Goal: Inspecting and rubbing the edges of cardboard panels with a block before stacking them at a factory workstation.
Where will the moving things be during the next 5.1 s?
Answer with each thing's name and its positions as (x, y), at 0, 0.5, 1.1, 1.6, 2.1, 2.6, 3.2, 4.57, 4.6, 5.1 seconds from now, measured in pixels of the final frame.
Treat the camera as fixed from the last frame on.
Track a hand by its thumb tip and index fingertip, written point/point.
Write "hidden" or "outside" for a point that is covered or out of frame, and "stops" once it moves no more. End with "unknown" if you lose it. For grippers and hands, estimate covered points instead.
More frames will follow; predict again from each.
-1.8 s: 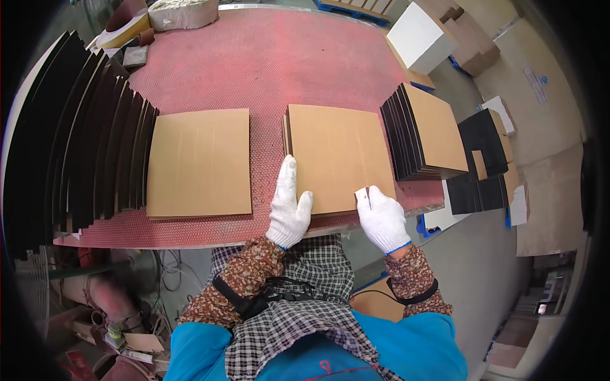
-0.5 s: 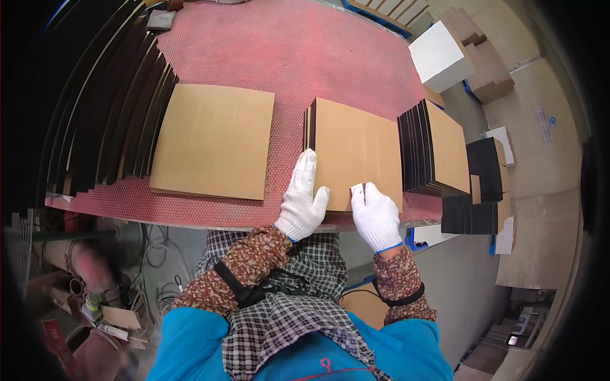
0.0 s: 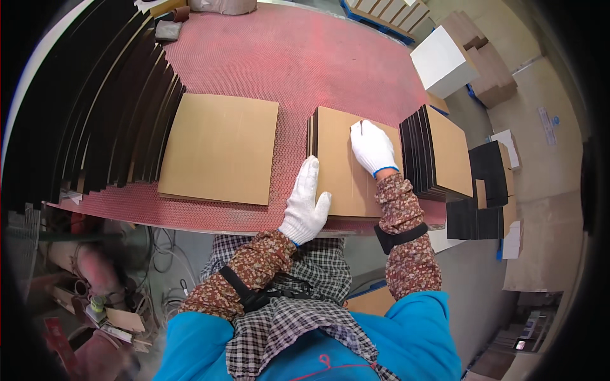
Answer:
small white sanding block: (356, 128) (379, 204) (369, 188) (242, 185) (347, 199) (377, 204) (374, 145) (365, 137) (365, 141) (358, 206)
tan grooved cardboard panel: (360, 162) (360, 162) (332, 157) (220, 142) stops
left hand: (323, 196)/(313, 162) (319, 191)/(308, 158) (287, 179)/(266, 150) (203, 187)/(198, 167) (268, 208)/(271, 184) (314, 200)/(304, 169) (314, 206)/(303, 173) (318, 202)/(312, 170) stops
right hand: (354, 129)/(358, 133) (379, 203)/(382, 209) (373, 186)/(371, 194) (240, 188)/(247, 189) (346, 207)/(349, 200) (376, 204)/(380, 210) (374, 145)/(376, 151) (362, 140)/(366, 144) (363, 143)/(367, 147) (356, 208)/(361, 211)

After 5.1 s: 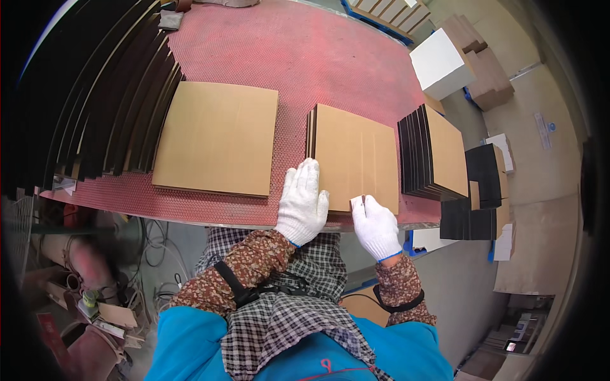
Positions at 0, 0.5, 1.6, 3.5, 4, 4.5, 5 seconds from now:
small white sanding block: (357, 202) (355, 132) (385, 192) (370, 168) (370, 152) (360, 202) (361, 132)
tan grooved cardboard panel: (357, 159) (357, 159) (353, 161) (218, 134) stops
left hand: (322, 194)/(312, 163) (322, 198)/(313, 166) (309, 186)/(292, 162) (308, 197)/(302, 165) (311, 196)/(305, 163) stops
right hand: (356, 204)/(360, 207) (355, 131)/(358, 137) (388, 190)/(384, 196) (371, 170)/(373, 178) (372, 152)/(373, 159) (360, 201)/(365, 208) (361, 132)/(363, 139)

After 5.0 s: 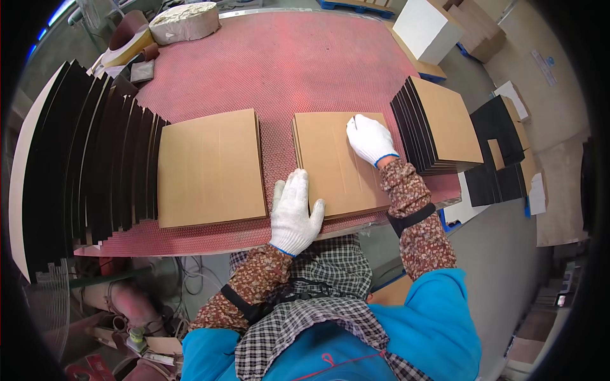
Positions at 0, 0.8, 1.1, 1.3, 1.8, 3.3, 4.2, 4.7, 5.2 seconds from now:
small white sanding block: (352, 123) (353, 188) (341, 137) (342, 123) (358, 196) (299, 190) (377, 191) (361, 129) (379, 192)
tan grooved cardboard panel: (344, 163) (344, 163) (344, 163) (344, 163) (344, 163) (208, 163) stops
left hand: (318, 201)/(300, 171) (319, 201)/(301, 171) (318, 203)/(301, 173) (320, 202)/(304, 173) (317, 198)/(301, 170) (233, 216)/(226, 199) (313, 203)/(302, 176) stops
right hand: (350, 123)/(356, 129) (351, 187)/(360, 193) (340, 136)/(348, 144) (337, 125)/(344, 128) (360, 195)/(368, 200) (304, 201)/(302, 188) (376, 192)/(382, 196) (361, 131)/(366, 135) (377, 190)/(385, 194)

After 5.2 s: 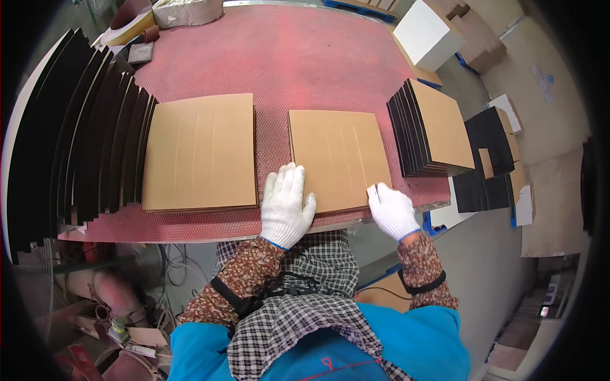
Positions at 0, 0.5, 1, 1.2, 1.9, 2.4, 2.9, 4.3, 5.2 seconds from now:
small white sanding block: (373, 190) (358, 175) (349, 134) (359, 178) (338, 140) (339, 156) (386, 187) (294, 191) (367, 197)
tan grooved cardboard panel: (339, 159) (339, 159) (339, 159) (339, 159) (339, 159) (339, 159) (343, 156) (227, 157) (201, 148)
left hand: (309, 196)/(300, 167) (310, 198)/(300, 169) (311, 197)/(301, 168) (312, 196)/(301, 168) (313, 198)/(301, 169) (313, 194)/(301, 166) (309, 202)/(299, 178) (212, 211)/(199, 192) (308, 195)/(301, 167)
right hand: (371, 188)/(378, 194) (355, 176)/(363, 181) (347, 138)/(354, 141) (358, 175)/(365, 181) (336, 140)/(343, 146) (337, 156)/(345, 161) (386, 184)/(388, 188) (297, 188)/(297, 181) (369, 205)/(371, 197)

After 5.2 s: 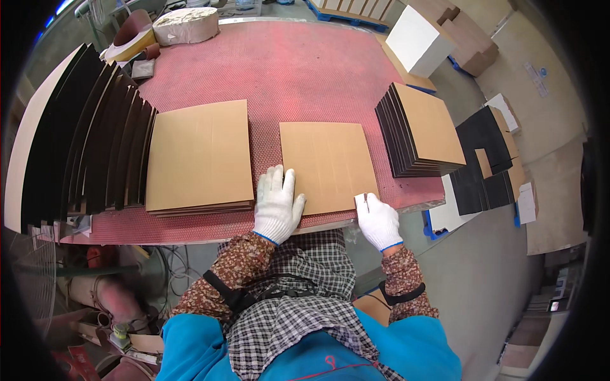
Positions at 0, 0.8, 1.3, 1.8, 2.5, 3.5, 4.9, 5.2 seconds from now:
small white sanding block: (360, 200) (345, 135) (353, 201) (337, 144) (339, 205) (337, 198) (365, 185) (346, 171)
right hand: (362, 207)/(364, 199) (346, 137)/(352, 141) (351, 201)/(358, 205) (337, 143)/(343, 150) (338, 209)/(342, 205) (335, 199)/(341, 201) (362, 183)/(365, 189) (345, 176)/(347, 180)

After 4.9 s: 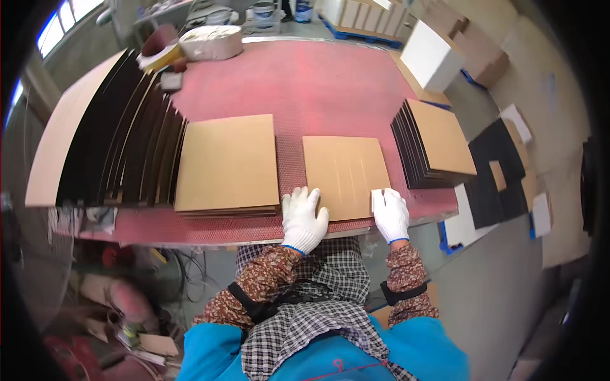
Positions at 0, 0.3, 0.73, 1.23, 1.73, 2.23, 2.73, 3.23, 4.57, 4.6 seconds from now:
small white sanding block: (376, 196) (360, 184) (361, 196) (359, 204) (264, 192) (361, 345) hidden hidden hidden hidden
tan grooved cardboard panel: (346, 176) (344, 177) (338, 184) (328, 172) (237, 163) (227, 164) stops
left hand: (320, 210)/(314, 194) (298, 208)/(299, 198) (281, 180)/(283, 170) (273, 195)/(264, 181) (210, 201)/(200, 182) unknown
right hand: (374, 194)/(377, 199) (359, 188)/(360, 192) (357, 201)/(356, 208) (362, 198)/(357, 207) (255, 205)/(253, 208) (359, 345)/(357, 347) (307, 369)/(302, 365) (314, 361)/(311, 358) (312, 353)/(305, 352) (314, 353)/(306, 353)

